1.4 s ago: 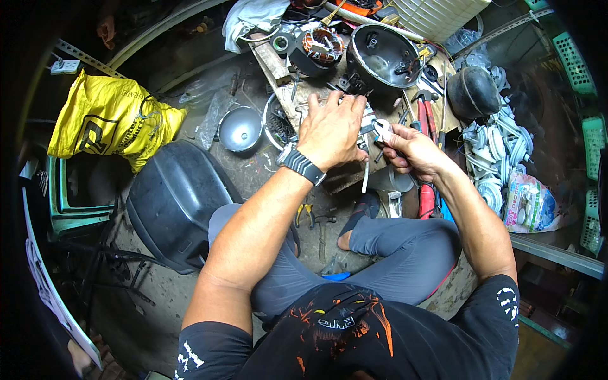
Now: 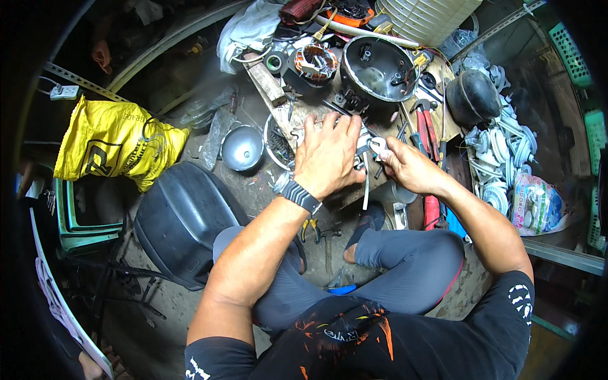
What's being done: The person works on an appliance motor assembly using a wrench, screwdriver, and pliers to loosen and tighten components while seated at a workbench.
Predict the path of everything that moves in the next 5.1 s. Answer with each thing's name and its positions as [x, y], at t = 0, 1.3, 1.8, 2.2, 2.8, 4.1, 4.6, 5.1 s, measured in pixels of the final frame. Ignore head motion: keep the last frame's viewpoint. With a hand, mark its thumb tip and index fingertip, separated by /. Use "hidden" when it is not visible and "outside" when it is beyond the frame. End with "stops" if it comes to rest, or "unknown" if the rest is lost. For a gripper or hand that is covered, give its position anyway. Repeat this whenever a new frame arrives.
silver adjustable wrench: [391, 157] [379, 184] [404, 158] [403, 153] [404, 153] [400, 146] [400, 148] [408, 147]
right hand: [381, 153]/[386, 155] [374, 155]/[371, 156] [390, 153]/[393, 162] [387, 149]/[393, 160] [387, 149]/[383, 155] [383, 147]/[393, 148] [387, 147]/[389, 155] [396, 147]/[399, 154]

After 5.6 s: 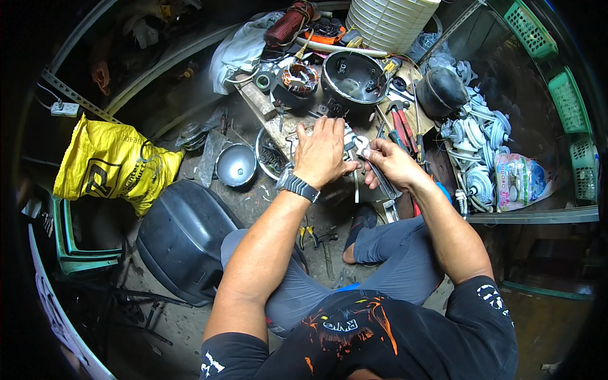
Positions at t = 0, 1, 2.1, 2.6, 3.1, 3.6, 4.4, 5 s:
silver adjustable wrench: [376, 169] [374, 172] [375, 136] hidden hidden hidden hidden hidden
metal motor assembly with white tube: [346, 147] [342, 146] [330, 146] stops
left hand: [354, 164]/[340, 119] [351, 163]/[339, 119] [357, 139]/[352, 131] [332, 131]/[319, 123] [331, 143]/[317, 131] [337, 156]/[324, 133] [336, 165]/[326, 135] [336, 163]/[324, 133]
right hand: [365, 151]/[363, 156] [364, 153]/[364, 158] [374, 142]/[372, 131] [356, 142]/[360, 136] [355, 141]/[359, 134] [356, 141]/[361, 135] [354, 140]/[360, 135] [351, 140]/[358, 136]

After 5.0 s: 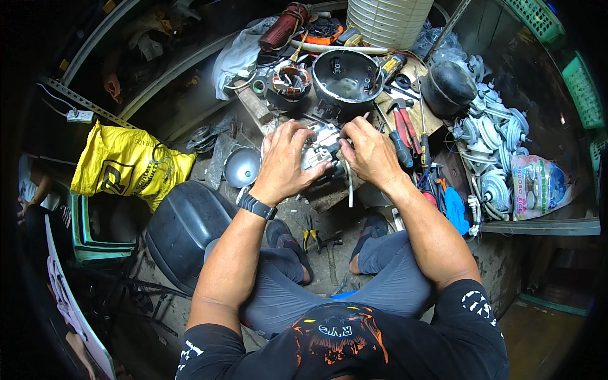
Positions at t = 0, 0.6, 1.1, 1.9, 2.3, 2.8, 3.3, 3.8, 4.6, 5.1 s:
long screwdriver with black and yellow handle: [424, 137] [424, 137] [424, 137] [442, 140] [447, 139] stops
left hand: [326, 166]/[312, 135] [322, 165]/[312, 134] [320, 164]/[308, 133] [323, 163]/[310, 133] [326, 162]/[312, 131] [329, 166]/[317, 129] [324, 153]/[308, 127] [310, 139]/[302, 132] [315, 133]/[308, 130] [316, 132]/[309, 128]
right hand: [340, 142]/[348, 137] [341, 142]/[349, 136] [394, 143]/[404, 126] [409, 127]/[416, 116] [422, 123]/[427, 119] [344, 143]/[349, 136] [342, 143]/[348, 137] [345, 140]/[349, 133] stops

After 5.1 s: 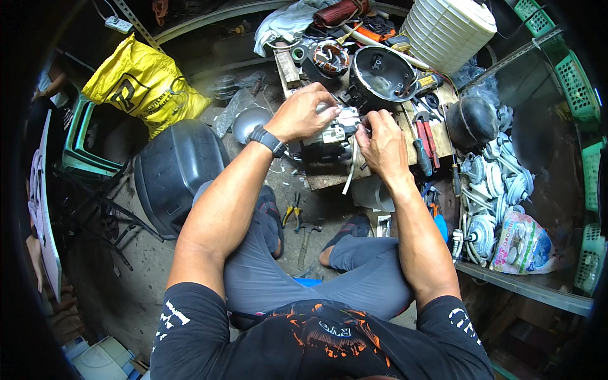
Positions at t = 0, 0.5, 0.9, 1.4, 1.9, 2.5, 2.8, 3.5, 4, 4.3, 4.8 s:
left hand: [338, 112]/[332, 106] [340, 110]/[334, 106] [339, 111]/[333, 106] [339, 113]/[333, 108] [342, 118]/[336, 109] [343, 118]/[336, 109] [343, 120]/[337, 109] [347, 153]/[342, 106] stops

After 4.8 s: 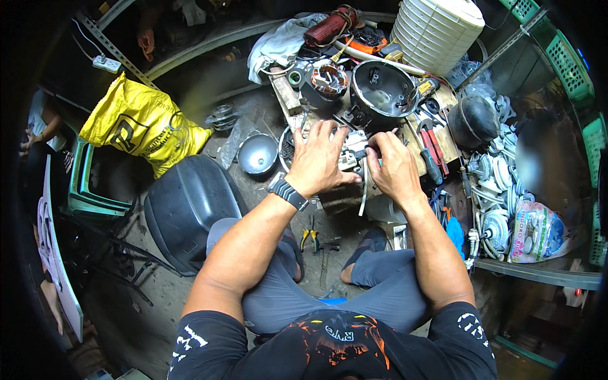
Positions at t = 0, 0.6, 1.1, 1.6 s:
metal motor assembly with white tube: [347, 157] [333, 154] stops
pale grey-white cloth: [279, 42] [279, 42] [263, 26] [260, 4]
left hand: [355, 179]/[346, 128] [294, 74]/[293, 70] [229, 17]/[226, 24] outside
right hand: [367, 150]/[375, 146] [372, 150]/[378, 146] [372, 154]/[381, 140] [383, 139]/[391, 128]

